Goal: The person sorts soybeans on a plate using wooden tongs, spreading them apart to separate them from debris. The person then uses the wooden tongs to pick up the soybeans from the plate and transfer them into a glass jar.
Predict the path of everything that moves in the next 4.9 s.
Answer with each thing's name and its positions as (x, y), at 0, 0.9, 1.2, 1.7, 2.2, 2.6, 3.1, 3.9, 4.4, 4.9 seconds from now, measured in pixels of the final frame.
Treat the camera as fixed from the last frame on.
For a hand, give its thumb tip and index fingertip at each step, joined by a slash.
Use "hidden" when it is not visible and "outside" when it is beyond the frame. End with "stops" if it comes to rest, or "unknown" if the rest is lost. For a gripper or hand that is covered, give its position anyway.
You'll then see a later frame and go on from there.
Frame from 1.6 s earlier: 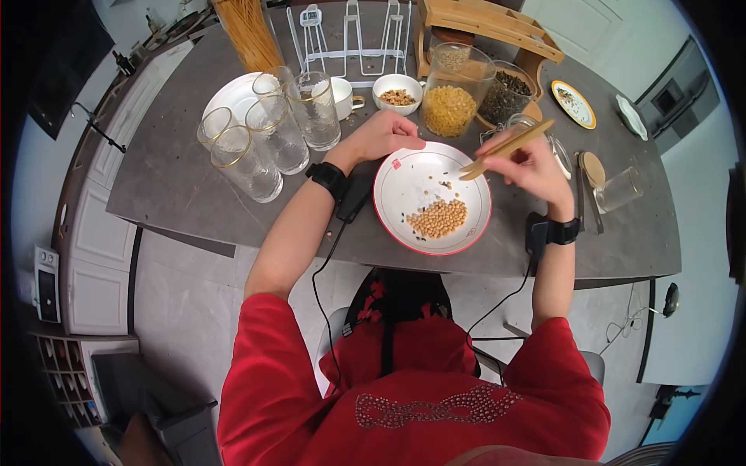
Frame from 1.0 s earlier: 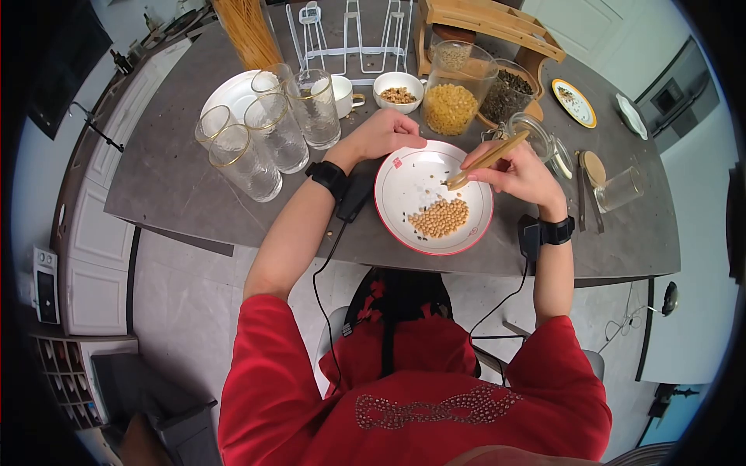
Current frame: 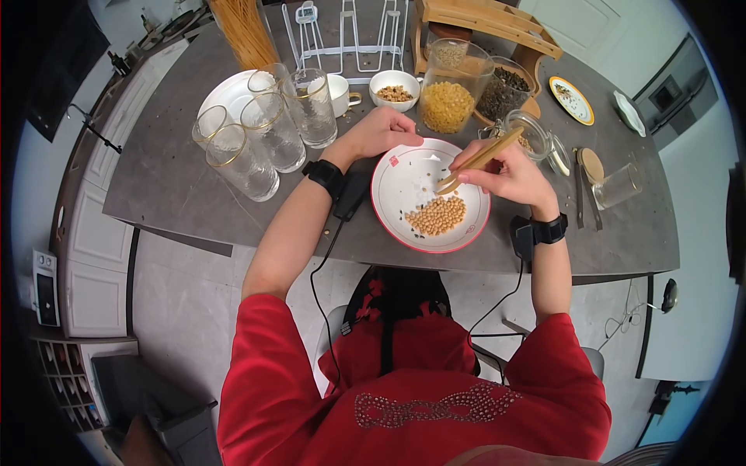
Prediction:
wooden tongs: (481, 158) (543, 118) (479, 156) (508, 129) (528, 129) (494, 160) (573, 114) (485, 159) (567, 114) (476, 161)
right hand: (459, 179)/(457, 171) (524, 114)/(519, 115) (457, 172)/(454, 163) (487, 138)/(483, 134) (514, 127)/(511, 129) (476, 176)/(473, 171) (551, 109)/(546, 109) (467, 178)/(465, 173) (550, 107)/(545, 107) (454, 179)/(451, 168)

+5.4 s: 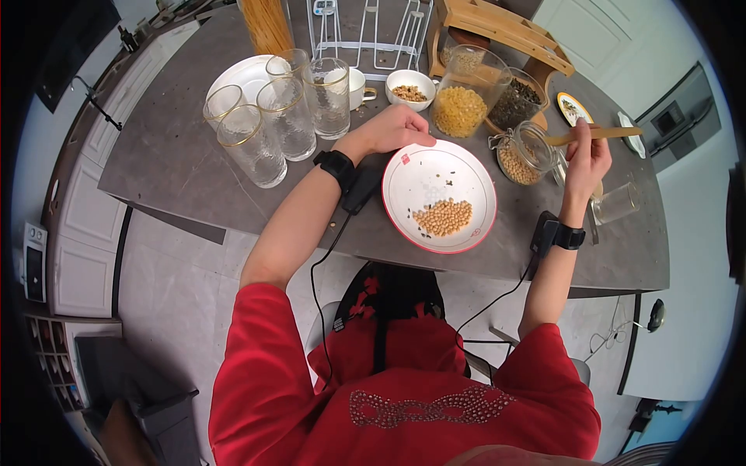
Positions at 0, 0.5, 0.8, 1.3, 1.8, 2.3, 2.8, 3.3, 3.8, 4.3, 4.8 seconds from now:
wooden tongs: (592, 134) (493, 165) (487, 170) (484, 170) (576, 132) (485, 172) (587, 132) (479, 172) (491, 157) (565, 134) (486, 173)
right hand: (577, 120)/(571, 121) (473, 187)/(469, 179) (466, 191)/(460, 180) (466, 188)/(460, 180) (560, 124)/(556, 123) (465, 188)/(460, 177) (569, 122)/(563, 122) (456, 190)/(453, 178) (470, 172)/(468, 164) (551, 126)/(544, 125) (465, 194)/(461, 185)

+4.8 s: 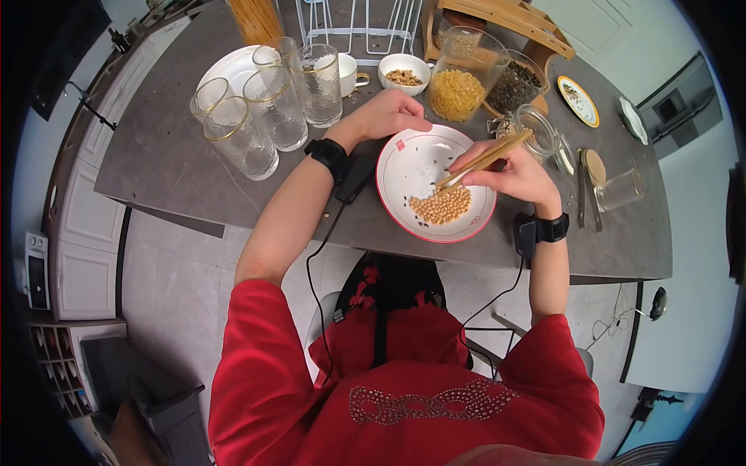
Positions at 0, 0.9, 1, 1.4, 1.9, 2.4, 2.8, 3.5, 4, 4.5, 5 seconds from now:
wooden tongs: (485, 158) (536, 126) (507, 140) (490, 149) (595, 123) (499, 147) (510, 136) (502, 151) (489, 156) (589, 125) (490, 144)
right hand: (463, 181)/(458, 171) (518, 126)/(513, 123) (486, 145)/(483, 140) (467, 168)/(466, 160) (576, 105)/(570, 108) (473, 163)/(473, 156) (486, 146)/(486, 143) (477, 162)/(475, 155) (464, 177)/(464, 167) (569, 105)/(560, 107) (465, 151)/(466, 145)

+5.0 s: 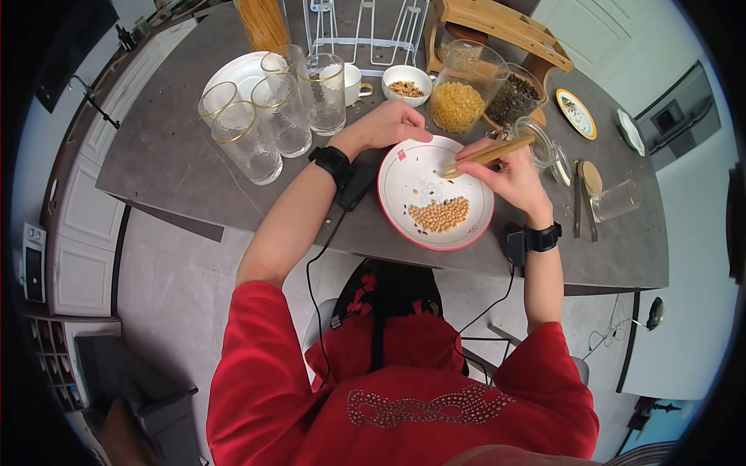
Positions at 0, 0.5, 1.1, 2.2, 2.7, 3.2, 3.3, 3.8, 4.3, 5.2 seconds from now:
wooden tongs: (488, 155) (562, 130) (484, 154) (474, 167) (547, 133) (526, 146) (500, 163) (483, 173) (478, 175) (465, 173)
right hand: (464, 162)/(466, 155) (537, 116)/(531, 120) (459, 167)/(458, 155) (447, 180)/(444, 169) (524, 122)/(518, 124) (511, 143)/(506, 141) (478, 177)/(476, 170) (462, 199)/(455, 187) (457, 204)/(449, 192) (446, 193)/(440, 189)

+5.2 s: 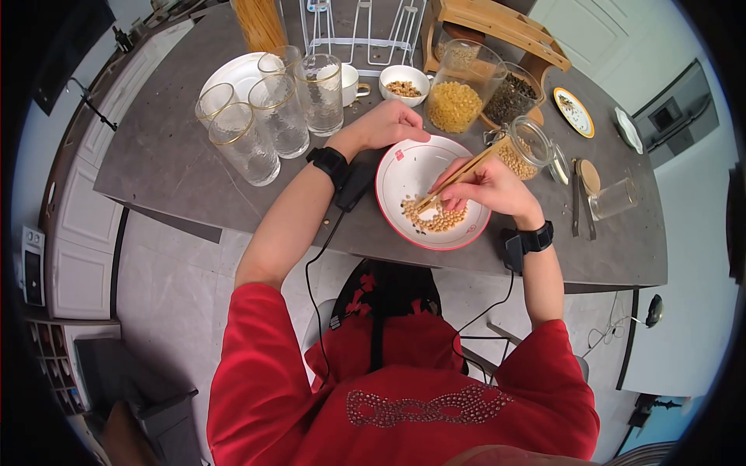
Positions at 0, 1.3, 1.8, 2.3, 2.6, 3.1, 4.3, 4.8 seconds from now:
wooden tongs: (463, 172) (479, 175) (539, 134) (515, 145) (482, 167) (479, 166) (578, 132) (486, 163)
right hand: (445, 193)/(439, 189) (457, 199)/(450, 186) (518, 130)/(511, 135) (491, 151)/(489, 147) (458, 185)/(456, 176) (454, 183)/(449, 172) (567, 116)/(557, 119) (464, 178)/(461, 169)

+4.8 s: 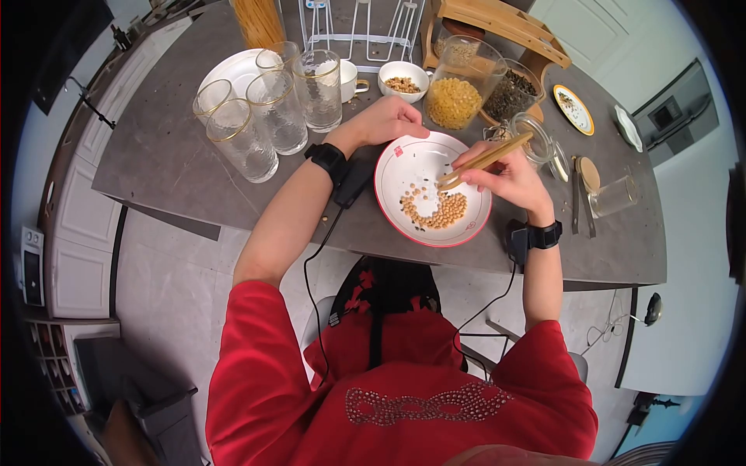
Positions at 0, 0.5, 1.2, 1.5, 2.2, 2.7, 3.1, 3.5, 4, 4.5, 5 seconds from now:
wooden tongs: (486, 160) (483, 161) (481, 160) (481, 159) (485, 146) (576, 127) (481, 154) (513, 129) (500, 141) (471, 151) (583, 128)
right hand: (463, 175)/(461, 166) (460, 179)/(457, 171) (459, 178)/(451, 167) (456, 175)/(451, 166) (466, 154)/(463, 152) (567, 112)/(553, 117) (454, 166)/(453, 160) (490, 134)/(487, 134) (477, 144)/(475, 135) (447, 168)/(444, 160) (570, 112)/(566, 113)

